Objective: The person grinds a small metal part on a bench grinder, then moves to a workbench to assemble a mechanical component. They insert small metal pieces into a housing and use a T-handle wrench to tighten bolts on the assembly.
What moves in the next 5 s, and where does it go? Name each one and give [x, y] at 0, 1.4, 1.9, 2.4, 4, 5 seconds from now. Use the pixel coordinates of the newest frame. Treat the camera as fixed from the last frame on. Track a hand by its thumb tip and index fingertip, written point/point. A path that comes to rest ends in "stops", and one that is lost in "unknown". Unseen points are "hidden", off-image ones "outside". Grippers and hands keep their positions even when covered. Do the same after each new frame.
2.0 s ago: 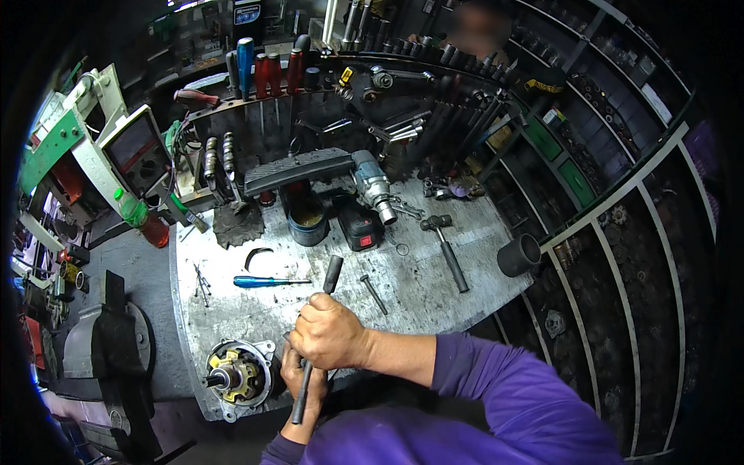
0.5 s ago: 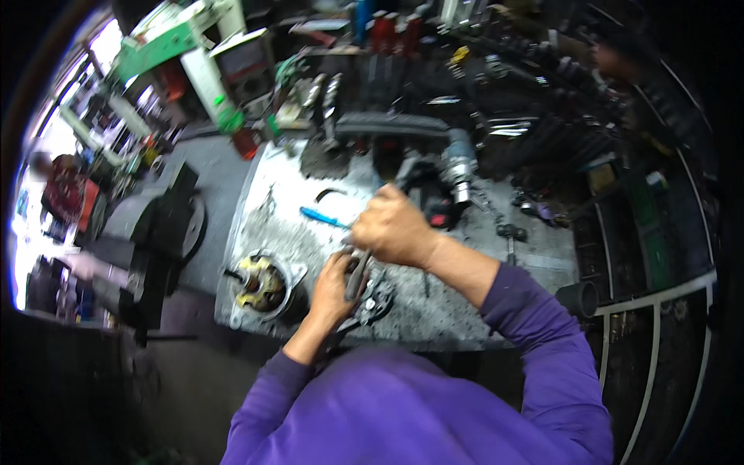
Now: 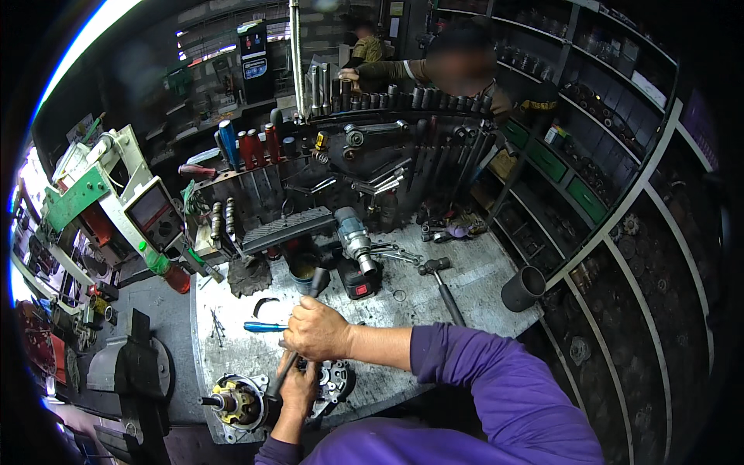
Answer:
metal T-handle socket wrench: [296, 335] [305, 351] [311, 345] [307, 334] [331, 325] [360, 320]
round aluminium alternator end housing: [325, 382] [327, 377] [323, 384] [325, 379] [329, 380] [337, 371]
left hand: [315, 357]/[306, 351] [318, 355]/[309, 352] [321, 356]/[312, 352] [320, 354]/[313, 349] [330, 363]/[312, 349] [348, 354]/[340, 346]
right hand: [292, 340]/[301, 334] [293, 356]/[299, 342] [301, 351]/[304, 341] [291, 345]/[305, 337] [307, 330]/[324, 328] [332, 320]/[352, 321]

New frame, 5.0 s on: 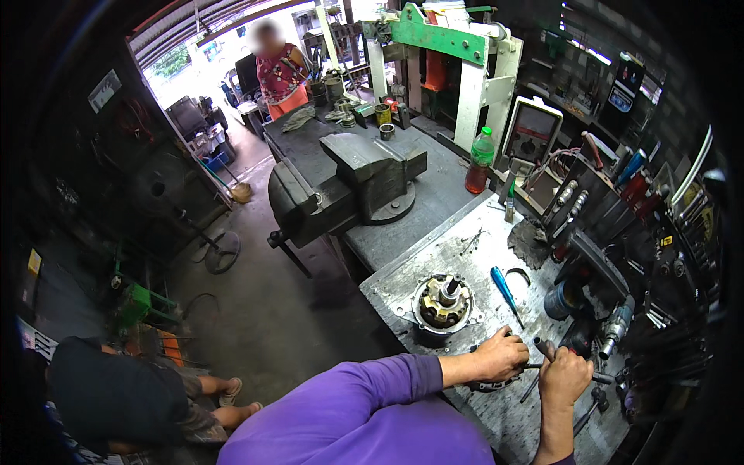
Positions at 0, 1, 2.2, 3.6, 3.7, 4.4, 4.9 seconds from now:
metal T-handle socket wrench: [563, 370] [565, 364] [554, 364] [559, 363] [558, 366] [550, 383] [550, 378]
left hand: [515, 372]/[520, 362] [518, 371]/[521, 362] [510, 372]/[517, 362] [514, 378]/[519, 365] [511, 381]/[517, 370] [512, 380]/[516, 372] [507, 385]/[516, 373]
right hand: [553, 346]/[559, 364] [544, 351]/[554, 362] [547, 343]/[551, 358] [538, 363]/[551, 359] [538, 365]/[551, 364] [535, 364]/[548, 374] [535, 365]/[549, 373]

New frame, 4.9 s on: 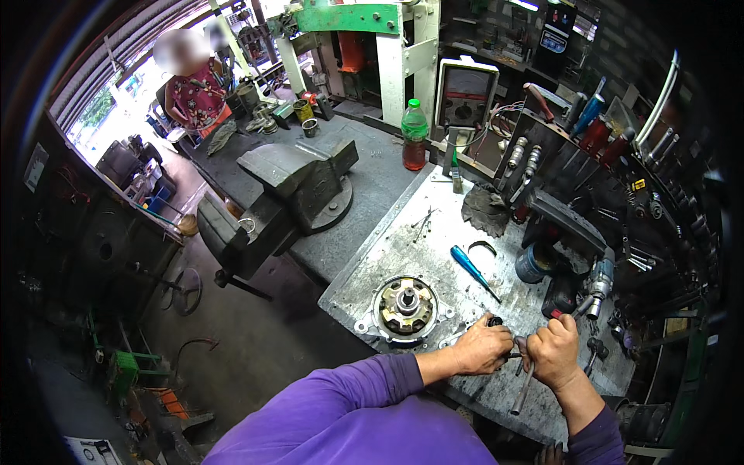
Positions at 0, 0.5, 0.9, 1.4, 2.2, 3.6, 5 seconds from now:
metal T-handle socket wrench: [541, 355] [557, 343] [529, 308] [523, 308] [519, 310] [491, 295] [492, 313]
round aluminium alternator end housing: [479, 349] [481, 350] [479, 347] [479, 345] [483, 349] [466, 336] [464, 350]
left hand: [498, 363]/[504, 349] [493, 360]/[502, 329] [480, 334]/[476, 312] [488, 327]/[486, 317] [487, 328]/[485, 319] [471, 313]/[467, 302] [471, 328]/[466, 317]
right hand: [521, 345]/[537, 349] [532, 330]/[550, 336] [501, 305]/[521, 308] [502, 313]/[514, 307] [497, 293]/[513, 302] [475, 297]/[490, 294] [491, 297]/[498, 305]

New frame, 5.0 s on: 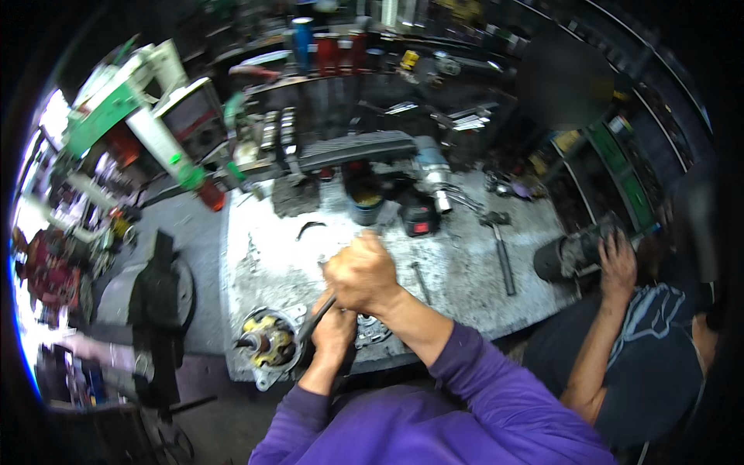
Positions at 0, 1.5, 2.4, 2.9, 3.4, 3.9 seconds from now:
metal T-handle socket wrench: [342, 287] [367, 270] [363, 256] [357, 268] [365, 262] [371, 274]
left hand: [353, 302]/[343, 295] [366, 295]/[356, 292] [363, 291]/[354, 285] [360, 296]/[350, 293] stops
right hand: [329, 276]/[342, 276] [334, 264]/[356, 266] [346, 273]/[355, 261] [340, 278]/[347, 269] [340, 271]/[353, 263] [348, 277]/[358, 275]

